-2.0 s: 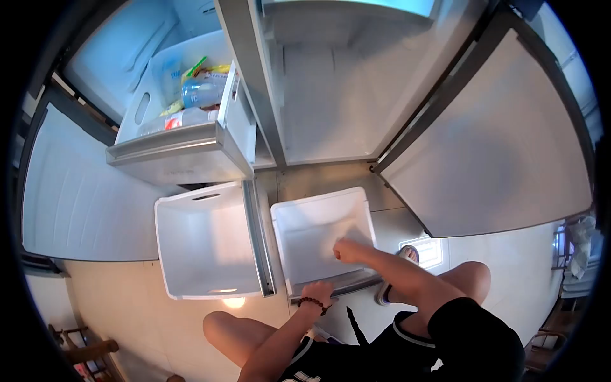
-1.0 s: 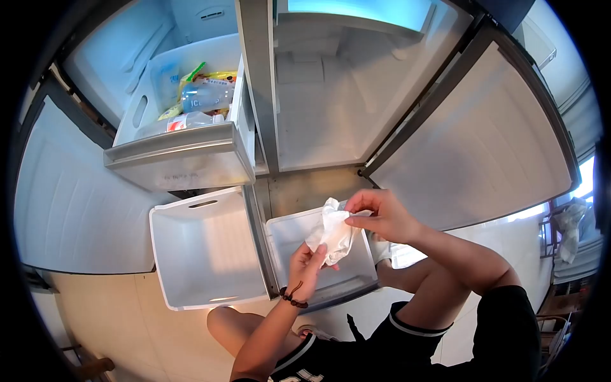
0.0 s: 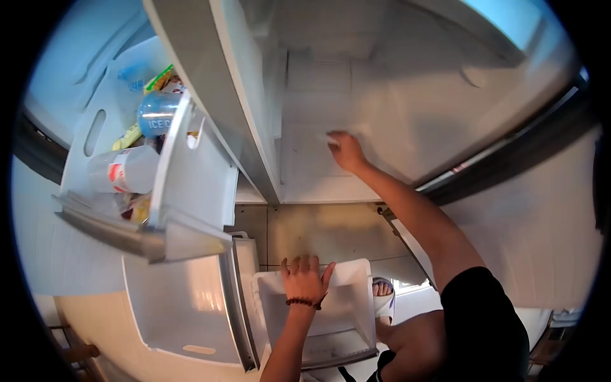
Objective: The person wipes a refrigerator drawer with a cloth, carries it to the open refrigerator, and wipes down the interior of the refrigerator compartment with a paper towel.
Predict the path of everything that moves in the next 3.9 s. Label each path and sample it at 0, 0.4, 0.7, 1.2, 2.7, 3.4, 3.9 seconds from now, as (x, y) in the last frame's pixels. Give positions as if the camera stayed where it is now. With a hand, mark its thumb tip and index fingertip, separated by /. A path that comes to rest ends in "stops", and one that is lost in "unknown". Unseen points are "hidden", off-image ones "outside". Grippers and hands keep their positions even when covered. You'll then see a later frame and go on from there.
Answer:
crumpled white paper towel: (331, 139) (292, 134) (298, 187) (304, 155) (351, 136) (368, 158) (324, 132)
right hand: (331, 141)/(328, 131) (299, 137)/(294, 125) (309, 182)/(297, 181) (309, 166)/(299, 162) (349, 144)/(347, 141) (364, 171)/(362, 170) (332, 145)/(323, 137)

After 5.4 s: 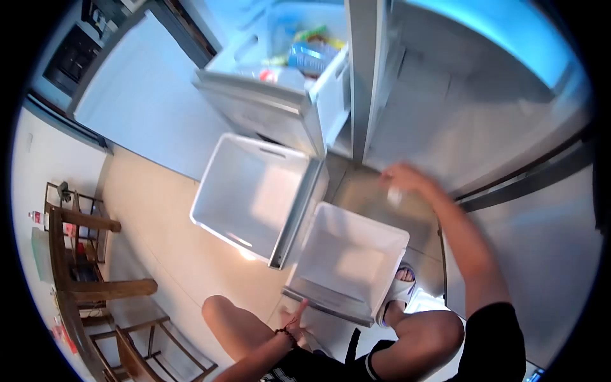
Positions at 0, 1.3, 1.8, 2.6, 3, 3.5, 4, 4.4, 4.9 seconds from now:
crumpled white paper towel: (394, 195) (257, 254) (245, 269) (320, 241) (327, 213) (329, 206) (333, 204) (336, 217) (298, 243)
white plastic drawer with grey front: (348, 265) (215, 183) (223, 190) (232, 200) (232, 200) (246, 203) (245, 202) (241, 225) (209, 246)
white plastic drawer with side handle slots: (256, 199) (256, 199) (256, 199) (256, 199) (256, 199) (293, 251) (303, 243) (279, 266) (251, 293)
left hand: (305, 302)/(294, 303) (155, 200)/(146, 171) (171, 169)/(173, 143) (137, 171)/(140, 160) (209, 245)/(219, 246) (250, 257)/(256, 255) (266, 248)/(271, 246) (261, 257)/(266, 256) (219, 267)/(224, 266)
right hand: (384, 194)/(386, 188) (241, 227)/(244, 223) (223, 239)/(237, 251) (304, 204)/(310, 224) (327, 188)/(339, 186) (324, 195)/(320, 181) (318, 188)/(315, 174) (306, 197)/(303, 184) (291, 229)/(292, 202)

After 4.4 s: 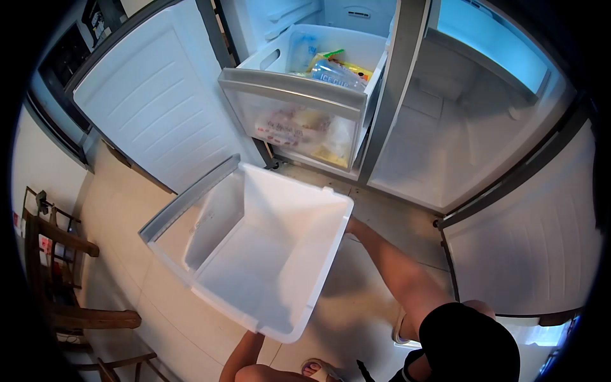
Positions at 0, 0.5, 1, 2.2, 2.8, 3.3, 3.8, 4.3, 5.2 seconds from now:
crumpled white paper towel: (350, 236) (312, 266) (330, 257) (468, 138) (458, 106) (454, 106) (463, 125) (466, 144) (467, 152)
white plastic drawer with grey front: (253, 248) (215, 272) (214, 217) stops
white plastic drawer with side handle slots: (293, 292) (260, 324) (240, 223) stops
left hand: (269, 285)/(272, 284) (221, 299)/(225, 298) (242, 331)/(246, 331) (472, 113)/(466, 125) (461, 108)/(453, 100) (459, 106)/(454, 107) (467, 123)/(460, 124) (472, 143)/(464, 142) (473, 150)/(464, 153)
right hand: (319, 217)/(314, 205) (304, 252)/(302, 223) (322, 241)/(312, 228) unknown

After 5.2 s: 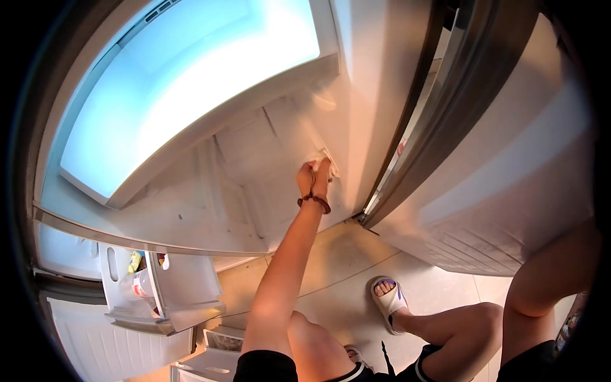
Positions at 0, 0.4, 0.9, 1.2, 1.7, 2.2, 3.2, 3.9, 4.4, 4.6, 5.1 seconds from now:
crumpled white paper towel: (323, 160) (317, 201) (287, 110) (300, 128) (327, 164) (266, 220) (225, 210) (219, 197) (214, 187) (209, 188) (216, 199)
left hand: (327, 153)/(321, 161) (323, 193)/(317, 197) (284, 108)/(280, 100) (295, 101)/(292, 107) (331, 179)/(330, 176) (275, 223)/(282, 213) (246, 241)/(219, 227) (247, 252)/(225, 242) (243, 245)/(231, 250) stops

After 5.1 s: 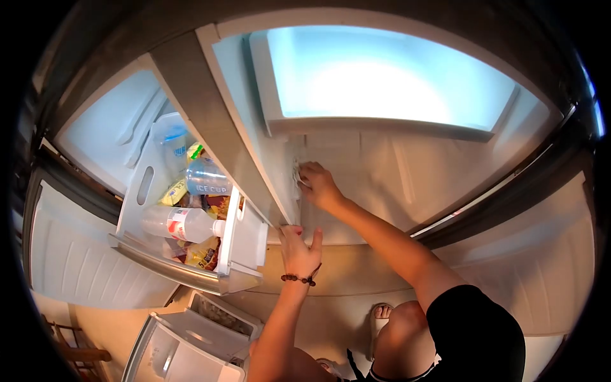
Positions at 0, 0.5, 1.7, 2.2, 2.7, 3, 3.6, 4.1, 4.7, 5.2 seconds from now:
crumpled white paper towel: (299, 176) (358, 181) (314, 199) (315, 209) (317, 220) (312, 199) (305, 210) (342, 185) (374, 215) (367, 231)
left hand: (320, 228)/(299, 227) (307, 231)/(295, 228) (319, 231)/(296, 228) (318, 235)/(297, 230) stops
right hand: (304, 183)/(303, 177) (356, 183)/(353, 179) (318, 204)/(315, 201) (310, 248)/(307, 246) (320, 223)/(317, 217) (314, 205)/(313, 202) (310, 217)/(309, 215) (343, 193)/(340, 187) (377, 228)/(376, 219) (370, 238)/(367, 231)

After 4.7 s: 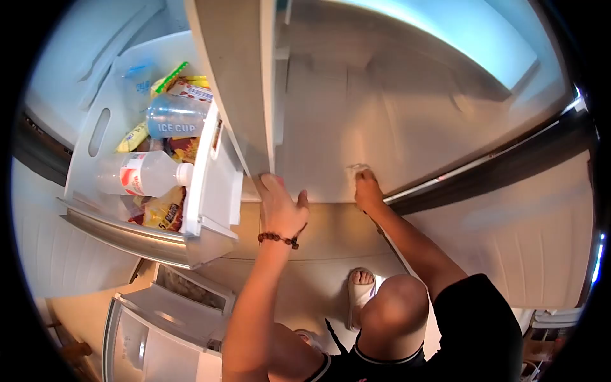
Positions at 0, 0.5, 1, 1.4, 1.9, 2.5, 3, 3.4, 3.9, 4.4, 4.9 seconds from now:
crumpled white paper towel: (356, 172) (348, 189) (337, 189) (348, 170) (359, 182) (361, 169) (354, 132) (352, 131) (290, 174) (337, 64) (362, 69)
right hand: (358, 187)/(358, 177) (352, 197)/(348, 189) (340, 198)/(335, 189) (341, 180)/(337, 176) (357, 190)/(357, 185) (357, 183)/(356, 182) (352, 145)/(351, 138) (350, 144)/(346, 137) (293, 181)/(286, 175) (340, 70)/(334, 59) (361, 75)/(359, 66)

